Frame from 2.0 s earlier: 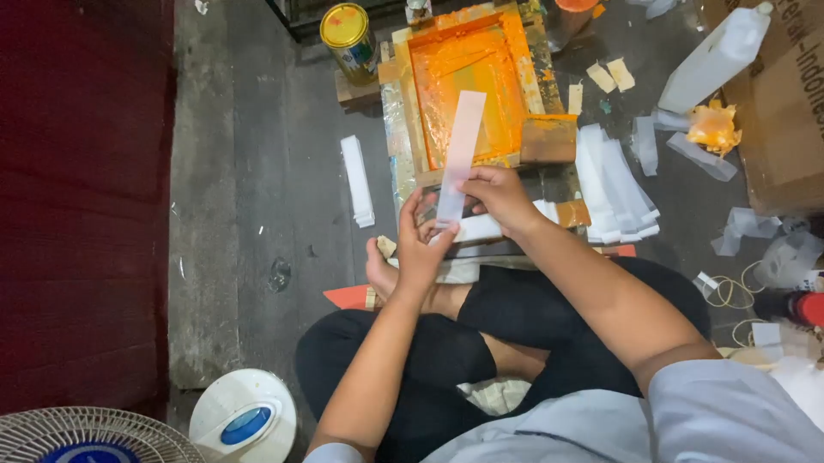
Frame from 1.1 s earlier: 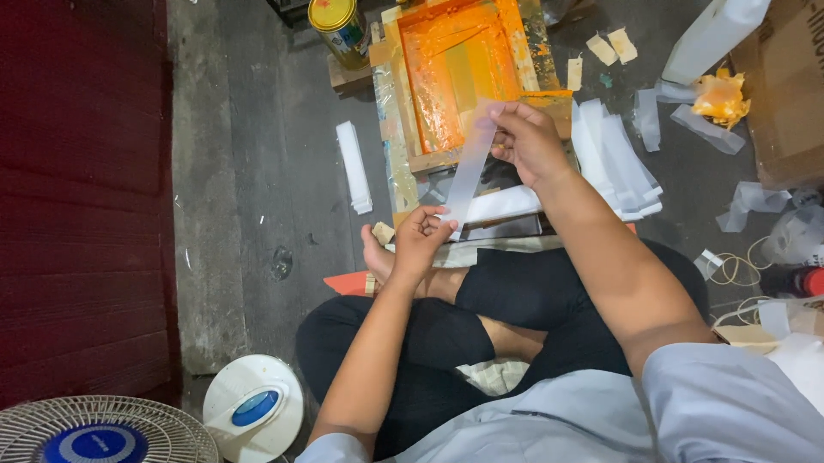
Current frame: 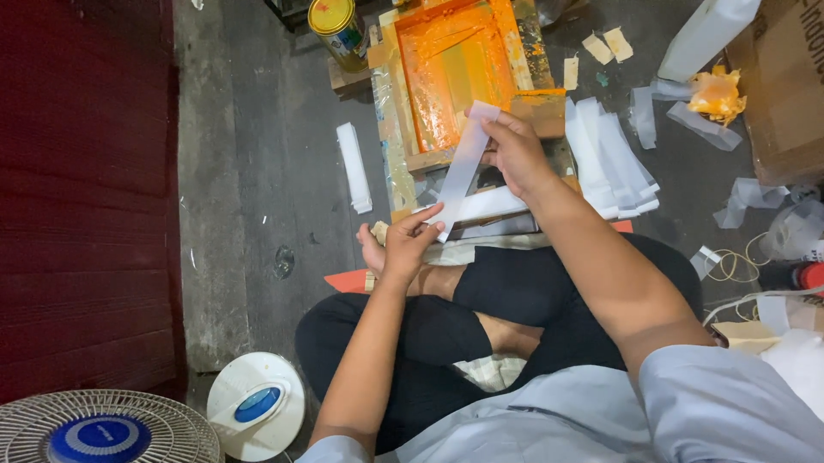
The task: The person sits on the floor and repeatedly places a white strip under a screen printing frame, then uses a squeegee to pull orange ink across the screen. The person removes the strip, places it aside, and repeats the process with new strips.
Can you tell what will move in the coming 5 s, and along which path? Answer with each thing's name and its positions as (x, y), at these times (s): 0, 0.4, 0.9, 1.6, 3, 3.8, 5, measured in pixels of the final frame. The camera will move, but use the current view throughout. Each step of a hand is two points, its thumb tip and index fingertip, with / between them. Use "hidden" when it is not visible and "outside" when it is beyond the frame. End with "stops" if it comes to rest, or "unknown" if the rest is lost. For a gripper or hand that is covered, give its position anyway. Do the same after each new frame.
translucent white strip: (463, 168) (449, 162) (447, 164) (329, 155) (346, 167) stops
left hand: (443, 226)/(438, 205) (438, 222)/(428, 199) (437, 225)/(429, 202) (339, 197)/(334, 184) (353, 204)/(347, 192) (356, 201)/(351, 192) (419, 227)/(415, 211)
right hand: (483, 119)/(472, 113) (450, 173)/(442, 155) (453, 177)/(449, 166) (328, 122)/(329, 122) (330, 151)/(344, 120) (331, 158)/(342, 125) (521, 196)/(516, 182)

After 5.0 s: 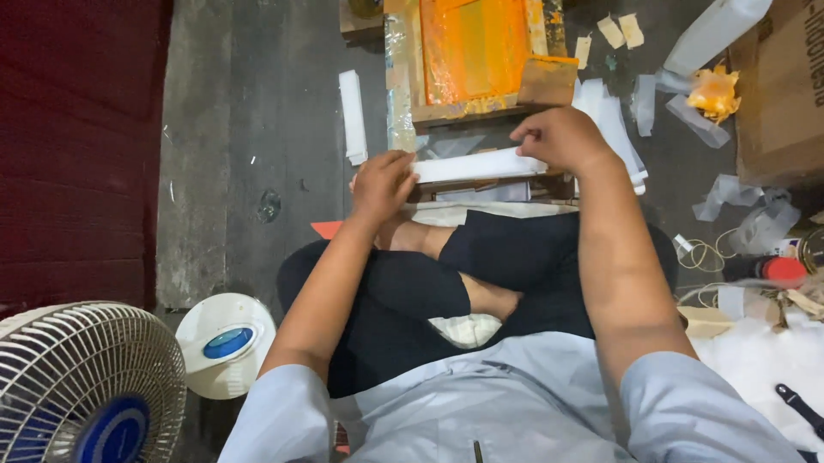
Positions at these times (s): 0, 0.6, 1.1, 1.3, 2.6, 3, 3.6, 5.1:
translucent white strip: (476, 165) (461, 166) (464, 163) (465, 160) (442, 125) (476, 131) (488, 121) (458, 121)
left hand: (417, 174)/(415, 157) (425, 183)/(423, 156) (426, 181)/(423, 158) (431, 179)/(425, 152) (454, 179)/(443, 142) (451, 196)/(459, 167) (449, 162)/(465, 165) (438, 170)/(438, 160)
right hand: (522, 152)/(518, 140) (506, 174)/(498, 152) (508, 170)/(499, 149) (506, 167)/(498, 145) (447, 139)/(449, 133) (496, 97)/(497, 95) (511, 81)/(516, 75) (453, 147)/(448, 126)

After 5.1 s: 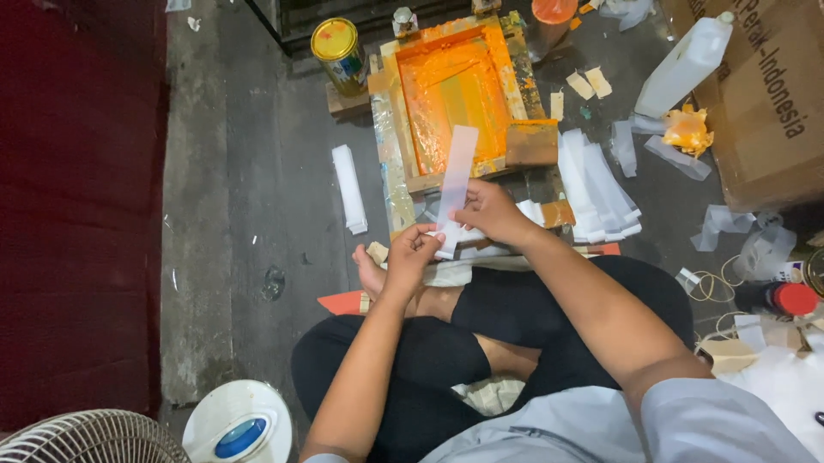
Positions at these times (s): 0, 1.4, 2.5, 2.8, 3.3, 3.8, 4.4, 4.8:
translucent white strip: (455, 190) (432, 233) (467, 127) (466, 121) (464, 117) (466, 116) (471, 123) (471, 123)
wooden screen printing frame with orange ink: (457, 103) (454, 95) (445, 45) (445, 45) (445, 44) (449, 44) (453, 46) (454, 71)
wooden squeegee: (532, 143) (531, 115) (539, 16) (539, 17) (540, 18) (543, 19) (543, 24) (529, 76)
left hand: (441, 237)/(439, 227) (419, 247)/(423, 237) (471, 187)/(459, 170) (472, 183)/(458, 166) (470, 176)/(456, 158) (471, 175)/(458, 157) (422, 231)/(418, 211) (416, 216)/(406, 196)
right hand: (454, 216)/(446, 197) (505, 158)/(507, 132) (505, 51)/(499, 41) (507, 56)/(498, 42) (504, 55)/(499, 43) (507, 57)/(502, 44) (504, 66)/(503, 52) (512, 119)/(512, 69)

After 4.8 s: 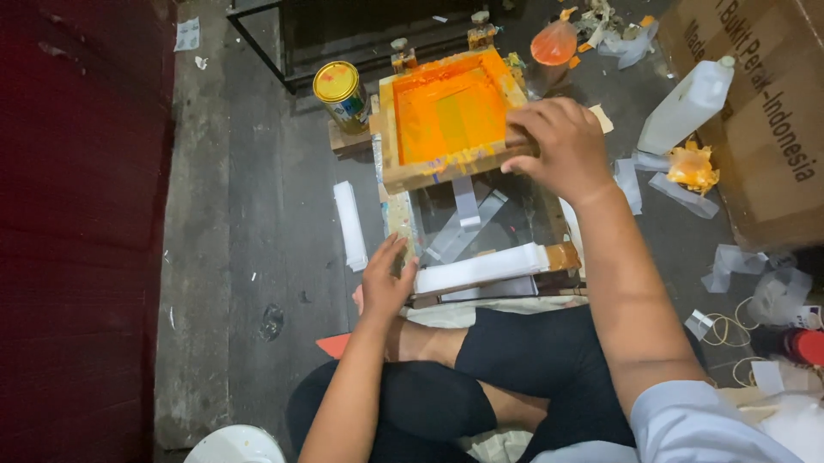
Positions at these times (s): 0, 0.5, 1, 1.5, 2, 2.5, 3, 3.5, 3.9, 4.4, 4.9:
wooden screen printing frame with orange ink: (453, 116) (454, 141) stops
wooden squeegee: (528, 126) (525, 174) (526, 170) (451, 135) (452, 169) (463, 204) (451, 137) (458, 171) (464, 206) (448, 133) (456, 169)
left hand: (416, 260)/(405, 240) (412, 258)/(402, 237) (409, 250)/(400, 233) (403, 244)/(399, 230) stops
right hand: (512, 166)/(511, 119) (507, 217)/(501, 171) (532, 180)/(512, 161) (447, 154)/(439, 149) (458, 187)/(443, 168) (459, 215)/(460, 208) (451, 162)/(444, 145) (460, 189)/(448, 174) (466, 217)/(452, 201) (449, 144)/(440, 139) (456, 184)/(451, 173)

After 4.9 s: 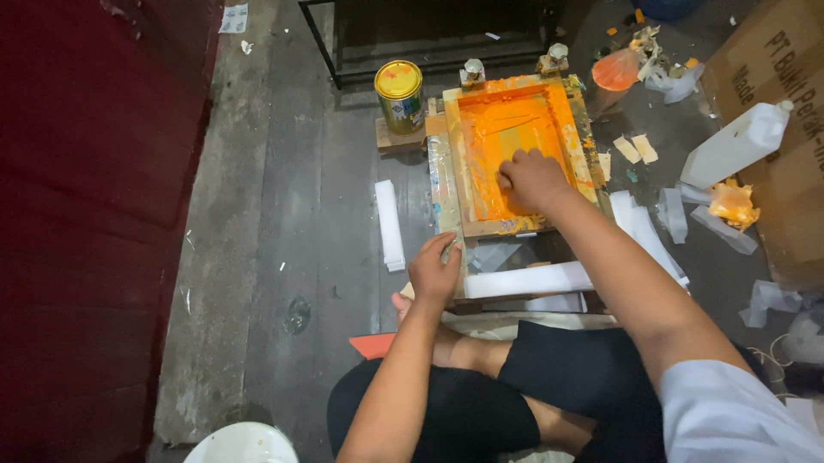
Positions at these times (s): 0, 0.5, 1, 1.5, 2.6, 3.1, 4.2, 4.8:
wooden squeegee: (515, 179) (520, 208) (509, 146) (518, 201) (507, 155) (520, 216) (521, 216) (510, 139)
right hand: (514, 194)/(509, 182) (517, 223)/(508, 209) (504, 159)/(501, 151) (518, 220)/(510, 202) (500, 168)/(494, 158) (526, 226)/(506, 214) (523, 226)/(517, 222) (503, 147)/(500, 144)

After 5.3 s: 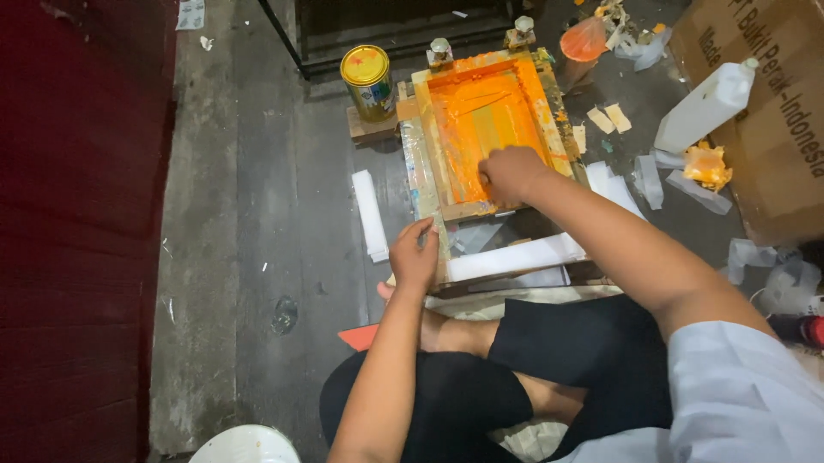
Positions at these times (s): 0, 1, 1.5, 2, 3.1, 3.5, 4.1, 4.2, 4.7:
translucent white strip: hidden hidden hidden hidden hidden hidden (512, 207) (512, 207) (508, 179)
wooden screen printing frame with orange ink: (487, 134) (487, 134) (487, 134) (487, 134) (487, 134) (487, 134) (492, 123) (493, 119) (497, 106)
wooden squeegee: (496, 176) (484, 138) (490, 173) (478, 133) (566, 171) (566, 172) (576, 151) (579, 144) (597, 113)
left hand: (434, 229)/(431, 219) (434, 229)/(433, 220) (433, 229)/(432, 219) (434, 229)/(432, 219) (450, 246)/(440, 223) (451, 246)/(440, 224) (473, 240)/(461, 226) (491, 238)/(476, 222) (516, 223)/(515, 197)
right hand: (492, 189)/(490, 184) (480, 156)/(478, 142) (490, 180)/(489, 182) (475, 153)/(472, 138) (555, 196)/(549, 161) (552, 204)/(550, 159) (560, 188)/(558, 157) (565, 181)/(564, 153) (570, 154)/(582, 127)

